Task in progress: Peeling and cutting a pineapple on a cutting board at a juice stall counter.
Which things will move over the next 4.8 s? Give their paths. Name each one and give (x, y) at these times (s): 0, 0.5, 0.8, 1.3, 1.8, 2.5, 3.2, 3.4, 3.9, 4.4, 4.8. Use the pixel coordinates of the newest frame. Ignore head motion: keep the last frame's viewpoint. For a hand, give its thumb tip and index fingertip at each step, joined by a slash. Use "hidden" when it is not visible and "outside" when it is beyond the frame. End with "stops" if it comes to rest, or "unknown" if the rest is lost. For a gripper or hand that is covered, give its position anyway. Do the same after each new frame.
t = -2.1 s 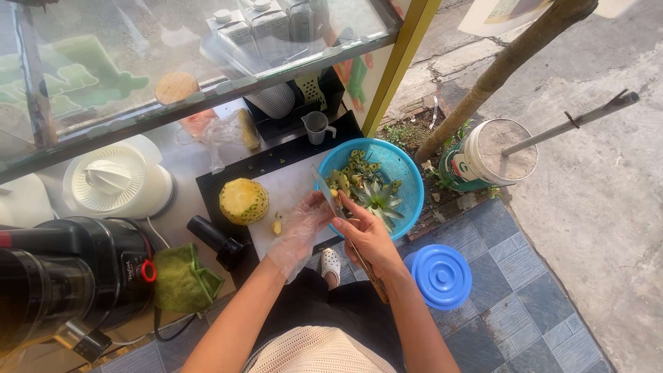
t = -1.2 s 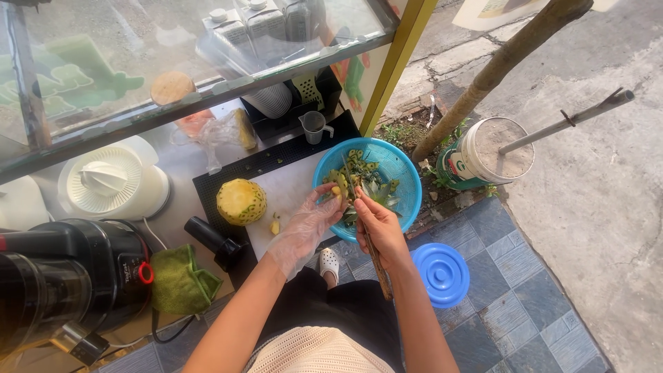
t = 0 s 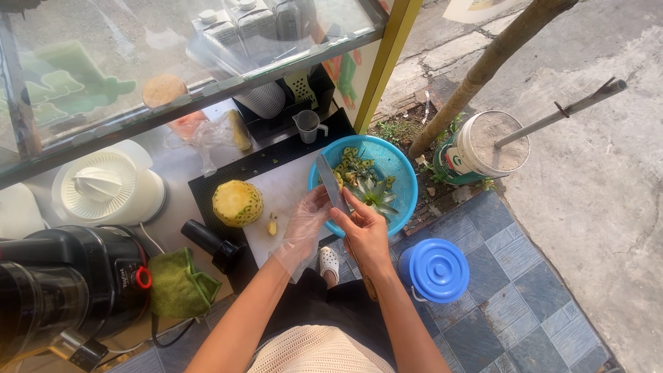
wooden-handled knife: (345, 221) (371, 222) (347, 222) (346, 219) (364, 221) (346, 222) (349, 226) (351, 229) (356, 226) (353, 226) (359, 231)
small yellow ginger-like piece: (339, 188) (339, 197) (340, 191) (340, 189) (336, 192) (338, 192) (341, 195) stops
left hand: (336, 203)/(335, 186) (337, 202)/(341, 186) (335, 202)/(341, 187) (337, 202)/(341, 189) (330, 196)/(337, 185) (332, 201)/(339, 193) (334, 201)/(338, 194) (336, 204)/(340, 195) stops
right hand: (333, 213)/(343, 188) (364, 200)/(367, 183) (337, 220)/(344, 189) (336, 218)/(343, 189) (357, 203)/(361, 183) (335, 219)/(344, 188) (338, 220)/(343, 193) (339, 222)/(345, 192) (350, 213)/(347, 194) (346, 216)/(345, 194) (350, 210)/(343, 191)

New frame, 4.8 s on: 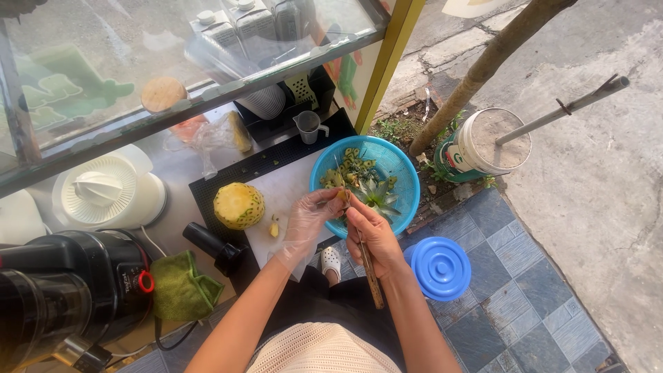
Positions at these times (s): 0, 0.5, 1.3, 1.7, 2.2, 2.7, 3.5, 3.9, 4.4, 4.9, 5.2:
wooden-handled knife: (358, 232) (351, 225) (352, 226) (345, 233) (344, 235) (344, 235) (347, 226) (354, 228) (350, 226) (347, 221) (368, 219)
left hand: (339, 202)/(342, 193) (328, 198)/(334, 186) (328, 201)/(337, 190) (325, 209)/(333, 184) (323, 208)/(332, 186) (327, 210)/(333, 189) (328, 204)/(334, 187) (328, 204)/(332, 182) (330, 206)/(338, 185) (338, 202)/(345, 184) (335, 200)/(346, 183)
right hand: (349, 211)/(342, 192) (357, 199)/(342, 208) (350, 204)/(343, 184) (337, 224)/(335, 191) (332, 231)/(332, 198) (333, 225)/(332, 201) (342, 214)/(335, 197) (346, 210)/(350, 188) (338, 223)/(341, 188) (336, 218)/(343, 187) (368, 197)/(354, 185)

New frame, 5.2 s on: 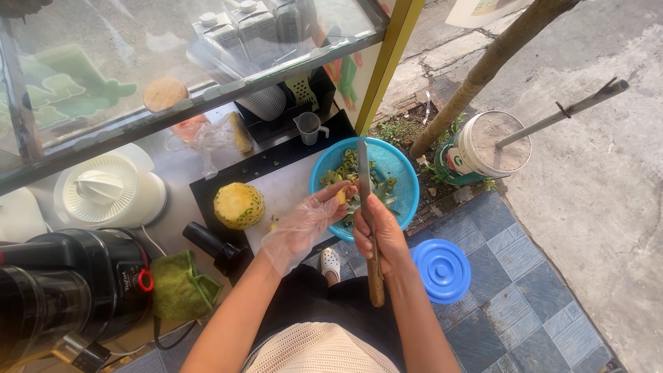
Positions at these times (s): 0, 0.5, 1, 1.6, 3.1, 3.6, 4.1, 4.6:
wooden-handled knife: (369, 220) (361, 224) (353, 220) (351, 219) (351, 226) (365, 232) (367, 234) (353, 225)
left hand: (336, 200)/(347, 184) (333, 195)/(341, 184) (339, 197)/(347, 189) (342, 204)/(346, 194) (330, 192)/(339, 195) (333, 198)/(343, 196) (335, 197)/(342, 199) (336, 200)/(343, 206)
right hand: (369, 198)/(355, 185) (355, 207)/(359, 187) (342, 217)/(353, 184) (344, 205)/(347, 193) (341, 218)/(350, 185) (352, 214)/(353, 185) (351, 220)/(354, 186) (343, 221)/(350, 189)

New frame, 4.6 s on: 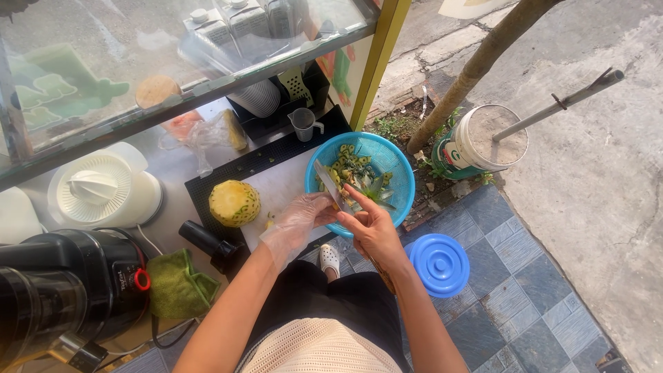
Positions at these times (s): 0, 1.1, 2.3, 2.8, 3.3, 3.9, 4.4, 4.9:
wooden-handled knife: (350, 221) (352, 227) (300, 215) (296, 212) (315, 206) (333, 209) (341, 210) (353, 214)
small yellow ginger-like piece: (341, 195) (335, 195) (265, 199) (281, 189) (298, 196) (322, 180) (329, 179) (323, 185)
left hand: (332, 197)/(340, 202) (324, 196)/(334, 194) (264, 202)/(272, 194) (277, 194)/(282, 187) (292, 195)/(295, 191) (314, 186)/(321, 177) stops
right hand: (340, 217)/(346, 185) (337, 209)/(340, 181) (284, 195)/(281, 185) (281, 211)/(284, 185) (302, 193)/(302, 181) (319, 205)/(325, 177) (329, 202)/(333, 176) (341, 187)/(336, 175)

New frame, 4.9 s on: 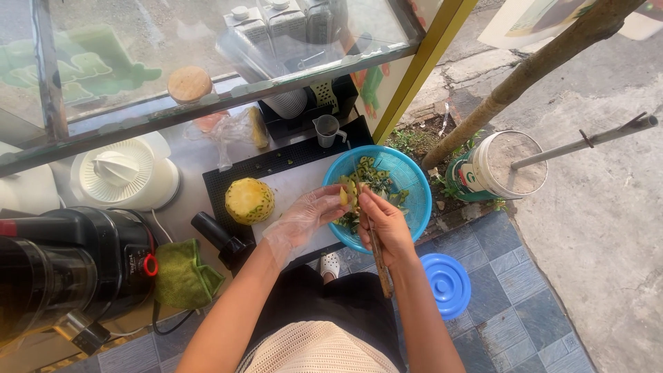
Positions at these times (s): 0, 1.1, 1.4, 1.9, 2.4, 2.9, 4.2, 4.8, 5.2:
wooden-handled knife: (371, 228) (362, 223) (367, 221) (379, 228) (395, 229) (396, 228) (358, 202) (359, 191) (360, 196)
small yellow ginger-like piece: (344, 195) (352, 192) (348, 192) (318, 182) stops
left hand: (338, 196)/(344, 189) (340, 192)/(351, 186) (339, 193)/(348, 188) (315, 184)/(314, 180) (323, 165)/(326, 159) (373, 201)/(374, 193) (252, 170)/(250, 164) (269, 172)/(263, 163) (262, 168)/(262, 162)
right hand: (363, 200)/(357, 185) (349, 216)/(360, 185) (358, 209)/(362, 186) (367, 222)/(398, 191) (381, 222)/(393, 191) (384, 221)/(381, 198) (338, 207)/(341, 194) (337, 195)/(338, 186) (339, 196)/(339, 188)

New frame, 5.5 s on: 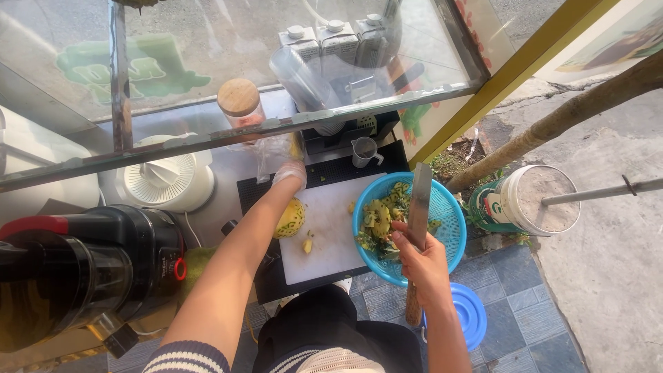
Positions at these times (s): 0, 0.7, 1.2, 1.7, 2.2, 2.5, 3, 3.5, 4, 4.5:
wooden-handled knife: (416, 238) (458, 254) (468, 263) (470, 266) (471, 268) (469, 269) (474, 273) (471, 275) (473, 278) (458, 269)
left hand: (296, 181)/(296, 173) (377, 174)/(377, 172) (325, 174)/(324, 167) (314, 156)/(315, 153) (324, 161)/(320, 155) (324, 152)/(326, 155) (325, 167)/(327, 164) (327, 163)/(329, 163) (430, 204)/(424, 195) (396, 214)/(409, 211)
right hand: (396, 234)/(394, 224) (436, 247)/(433, 236) (447, 253)/(445, 242) (450, 255)/(448, 245) (453, 258)/(450, 247) (450, 259)/(448, 249) (455, 262)/(453, 251) (453, 265)/(450, 254) (456, 267)/(458, 253) (452, 258)/(444, 241)

